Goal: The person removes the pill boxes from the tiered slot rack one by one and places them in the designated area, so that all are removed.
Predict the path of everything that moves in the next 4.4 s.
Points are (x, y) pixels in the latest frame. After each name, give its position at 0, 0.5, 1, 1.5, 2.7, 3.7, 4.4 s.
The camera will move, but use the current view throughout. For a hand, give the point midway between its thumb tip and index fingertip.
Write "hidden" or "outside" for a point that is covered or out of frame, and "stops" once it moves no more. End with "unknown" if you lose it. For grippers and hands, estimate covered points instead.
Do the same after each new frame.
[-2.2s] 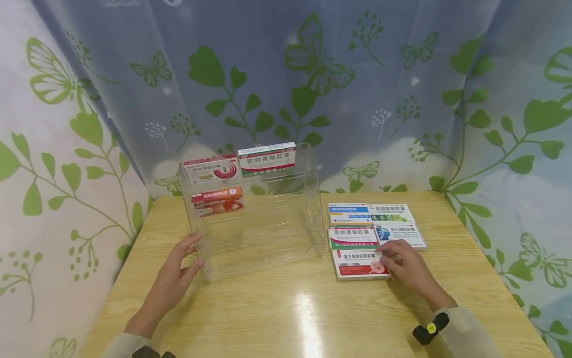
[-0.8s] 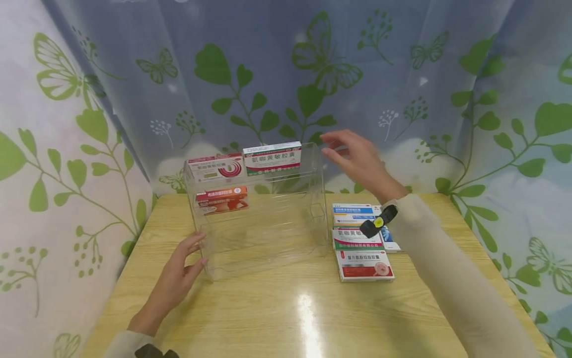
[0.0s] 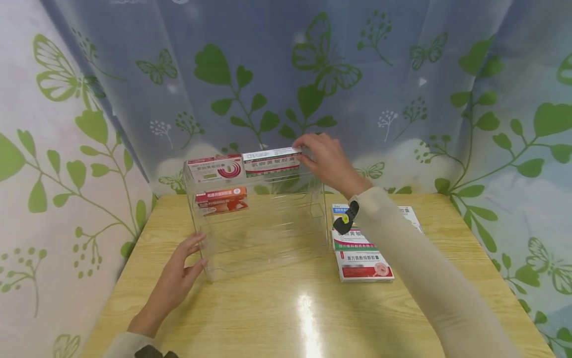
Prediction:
white pill box with magenta and green stripes: (272, 162) (284, 140) (359, 136) (417, 208) (416, 265) stops
right hand: (294, 154) (308, 128) (385, 124) (436, 191) (425, 250) (414, 220) (357, 173)

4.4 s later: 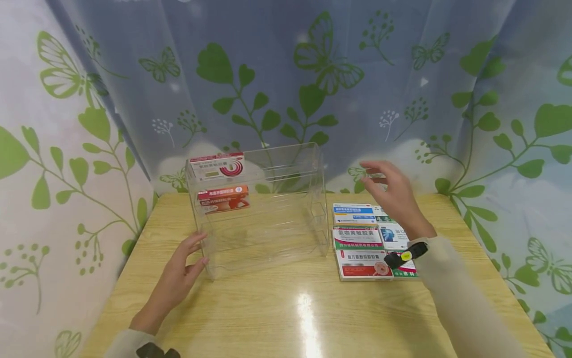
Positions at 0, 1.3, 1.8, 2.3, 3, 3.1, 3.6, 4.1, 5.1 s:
red-orange pill box: (223, 199) (223, 200) (228, 196) (274, 169) (363, 214) (371, 224) (385, 280) (381, 297) (379, 298)
right hand: (358, 173) (247, 193) (251, 187) (296, 161) (379, 200) (386, 208) (394, 257) (389, 274) (391, 283)

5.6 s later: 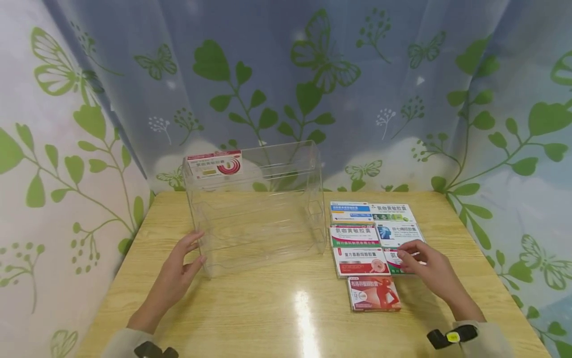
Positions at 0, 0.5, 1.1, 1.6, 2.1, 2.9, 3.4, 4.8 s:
white pill box with red swirl: (214, 165) (214, 165) (214, 165) (214, 165) (214, 165) (219, 168) (258, 143) (432, 281)
right hand: (391, 248) (363, 190) (321, 147) (264, 146) (238, 161) (240, 161) (282, 134) (440, 261)

